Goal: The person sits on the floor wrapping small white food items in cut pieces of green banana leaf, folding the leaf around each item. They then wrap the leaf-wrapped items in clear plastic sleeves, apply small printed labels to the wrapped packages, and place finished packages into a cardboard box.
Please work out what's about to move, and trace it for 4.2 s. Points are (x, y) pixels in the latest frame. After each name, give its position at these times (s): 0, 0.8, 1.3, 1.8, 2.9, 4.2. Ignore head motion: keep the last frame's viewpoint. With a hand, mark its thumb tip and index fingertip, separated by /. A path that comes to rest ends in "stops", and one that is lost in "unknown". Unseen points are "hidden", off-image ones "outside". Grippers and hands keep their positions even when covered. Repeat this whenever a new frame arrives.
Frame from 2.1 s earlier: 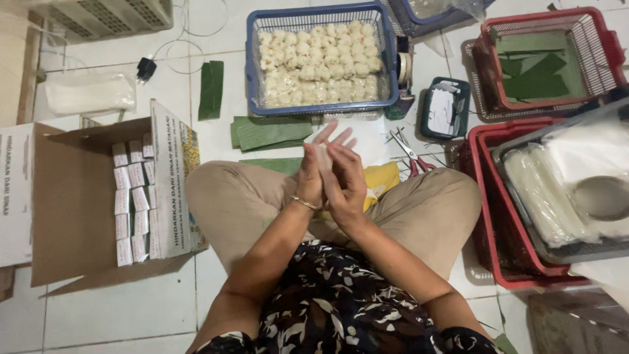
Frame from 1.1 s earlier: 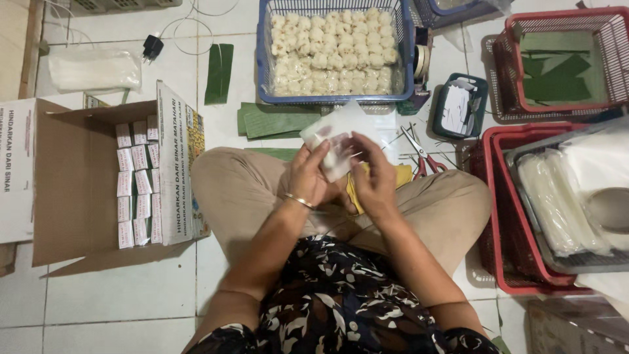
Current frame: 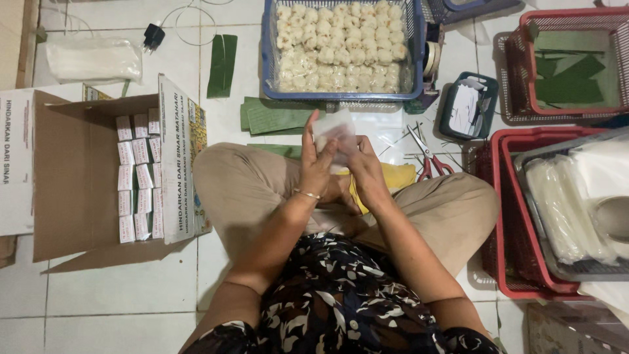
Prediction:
translucent plastic sheet: (336, 138) (331, 144) (336, 155) (333, 155) hidden hidden
banana leaf wrapper: (283, 115) (283, 115) (283, 115) (285, 116) (337, 146) (345, 139)
left hand: (335, 140)/(317, 112) (336, 148)/(336, 127) (300, 119)/(296, 110) (263, 116)/(258, 115) (316, 132)/(329, 122) (337, 146)/(334, 132)
right hand: (345, 156)/(336, 150) (335, 161)/(342, 141) (349, 157)/(345, 146) (345, 155)/(342, 147) (338, 156)/(336, 147) (345, 151)/(357, 136)

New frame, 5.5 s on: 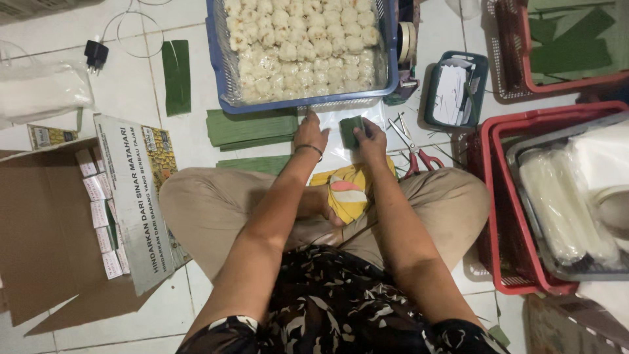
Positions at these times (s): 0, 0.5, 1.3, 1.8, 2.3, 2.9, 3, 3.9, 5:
banana leaf wrapper: (352, 132) (349, 129) (296, 149) (290, 148) (294, 148) (299, 157) (305, 160) (299, 189) (290, 199)
clear plastic sleeve: (329, 133) (294, 137) (297, 150) (292, 149) (296, 148) (301, 157) (307, 159) (301, 189) (293, 199)
bunch of dark banana leaf pieces: (572, 44) (572, 44) (572, 44) (572, 44) (572, 44) (572, 44) (572, 44) (572, 44) (530, 66)
left hand: (332, 125)/(314, 109) (281, 124)/(270, 122) (299, 159)/(277, 134) (304, 153)/(291, 127) (304, 154)/(298, 129) (311, 156)/(304, 134) (314, 156)/(307, 136) (303, 187)/(312, 174) (293, 196)/(303, 190)
right hand: (348, 118)/(357, 102) (353, 121)/(352, 108) (312, 151)/(318, 149) (308, 163)/(310, 152) (307, 163)/(313, 162) (314, 166)/(308, 151) (329, 158)/(329, 143) (498, 73)/(508, 70) (536, 58)/(545, 67)

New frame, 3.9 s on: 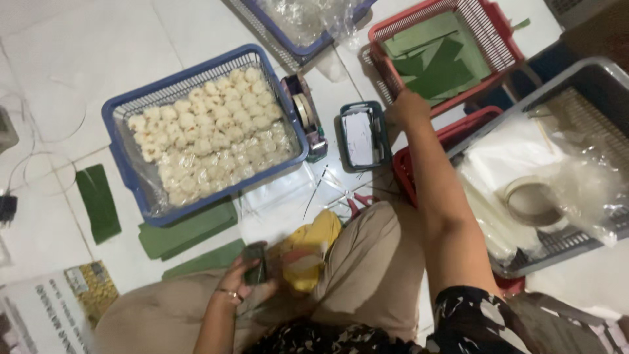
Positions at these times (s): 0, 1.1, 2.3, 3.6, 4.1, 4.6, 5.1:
banana leaf wrapper: (255, 264) (251, 276) (238, 240) (177, 263) (197, 263) (206, 262) (211, 261)
clear plastic sleeve: (258, 263) (254, 275) (241, 239) (180, 260) (200, 254) (211, 256) (217, 257)
bunch of dark banana leaf pieces: (437, 71) (415, 93) outside hidden hidden hidden hidden
left hand: (259, 260)/(265, 243) (252, 273)/(262, 261) (241, 226)/(243, 222) (162, 252)/(167, 238) (186, 250)/(188, 241) (203, 254)/(199, 237) (208, 255)/(206, 238)
right hand: (393, 106)/(400, 100) (419, 84)/(429, 88) outside outside unknown

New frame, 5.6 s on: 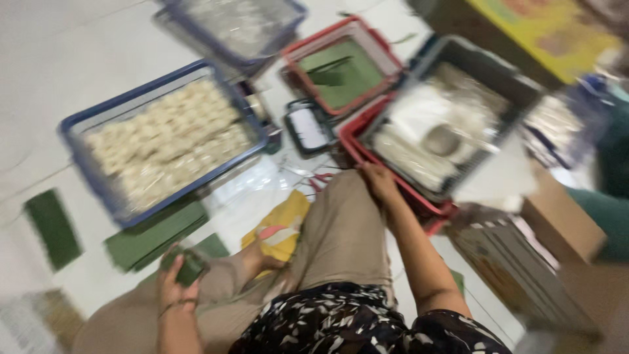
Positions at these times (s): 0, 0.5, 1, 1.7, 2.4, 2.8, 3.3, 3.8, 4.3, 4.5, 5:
left hand: (181, 258)/(175, 243) (170, 256)/(170, 245) (170, 252)/(169, 242) (173, 254)/(167, 241) (175, 251)/(169, 242) (175, 250)/(169, 241) (183, 261)/(177, 249) (182, 265)/(179, 252) (186, 269)/(182, 254) (186, 269)/(183, 255) (179, 252)/(174, 240)
right hand: (365, 163)/(357, 166) (344, 193)/(328, 188) (333, 194)/(319, 187) (332, 199)/(321, 189) (419, 170)/(413, 144) (461, 180)/(458, 169) (345, 117)/(346, 123) (308, 139)/(312, 138) (304, 134)/(312, 136) (308, 131)/(313, 128) (311, 120)/(313, 121)

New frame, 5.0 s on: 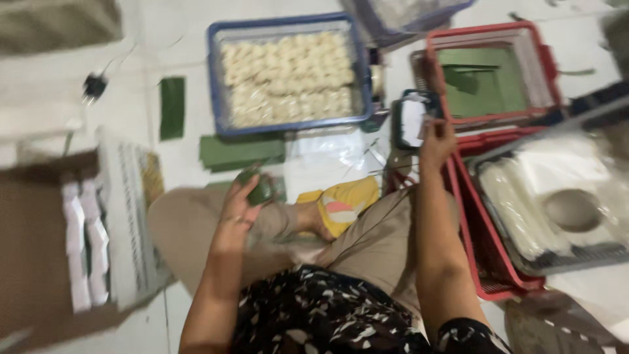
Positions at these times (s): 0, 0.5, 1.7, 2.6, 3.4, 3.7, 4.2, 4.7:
banana leaf wrapper: (255, 187) (267, 186) (265, 183) (297, 180) (317, 169) (307, 189) (274, 198) (78, 183)
clear plastic sleeve: (261, 186) (269, 183) (267, 183) (299, 179) (317, 168) (307, 188) (274, 197) (78, 183)
small printed label: (429, 128) (290, 222) (278, 184) hidden (310, 162) (311, 182) (274, 193) (82, 177)
left hand: (255, 178)/(255, 167) (278, 185)/(262, 156) (276, 198)/(261, 164) (281, 171)/(282, 168) (312, 191)/(310, 187) (310, 197)/(301, 192) (274, 217)/(259, 192) (98, 178)/(82, 184)
right hand: (429, 117)/(430, 120) (296, 217)/(293, 205) (280, 212)/(280, 178) (387, 115)/(387, 115) (351, 168)/(349, 156) (319, 189)/(329, 173) (282, 209)/(280, 162) (272, 203)/(266, 177)

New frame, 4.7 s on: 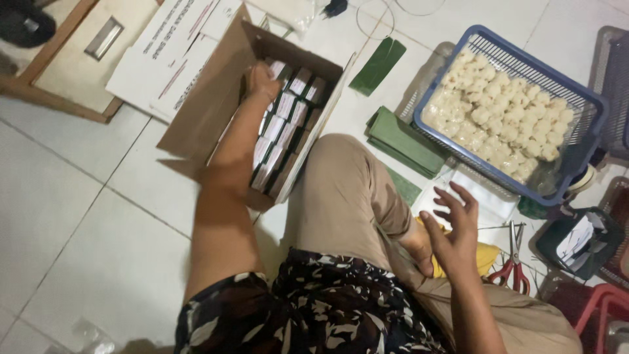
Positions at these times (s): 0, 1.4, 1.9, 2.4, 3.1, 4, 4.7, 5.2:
translucent plastic sheet: hidden (430, 205) (420, 190) (411, 83) (470, 82) (450, 207) (495, 203) (475, 188)
white sticky rice piece: hidden hidden hidden hidden (466, 97) (465, 198) (470, 200) (445, 183)
left hand: (284, 78)/(272, 74) (422, 198)/(415, 190) (416, 176)/(412, 175) (416, 75)/(407, 66) (463, 134)/(470, 118) (453, 188)/(449, 179) (462, 192)/(489, 179) (457, 193)/(457, 173)
right hand: (424, 213)/(437, 189) (456, 213)/(454, 211) (462, 211)/(460, 207) (457, 211)/(456, 206) (444, 214)/(444, 210) (465, 207)/(493, 194) (464, 219)/(481, 206) (492, 210)/(514, 205)

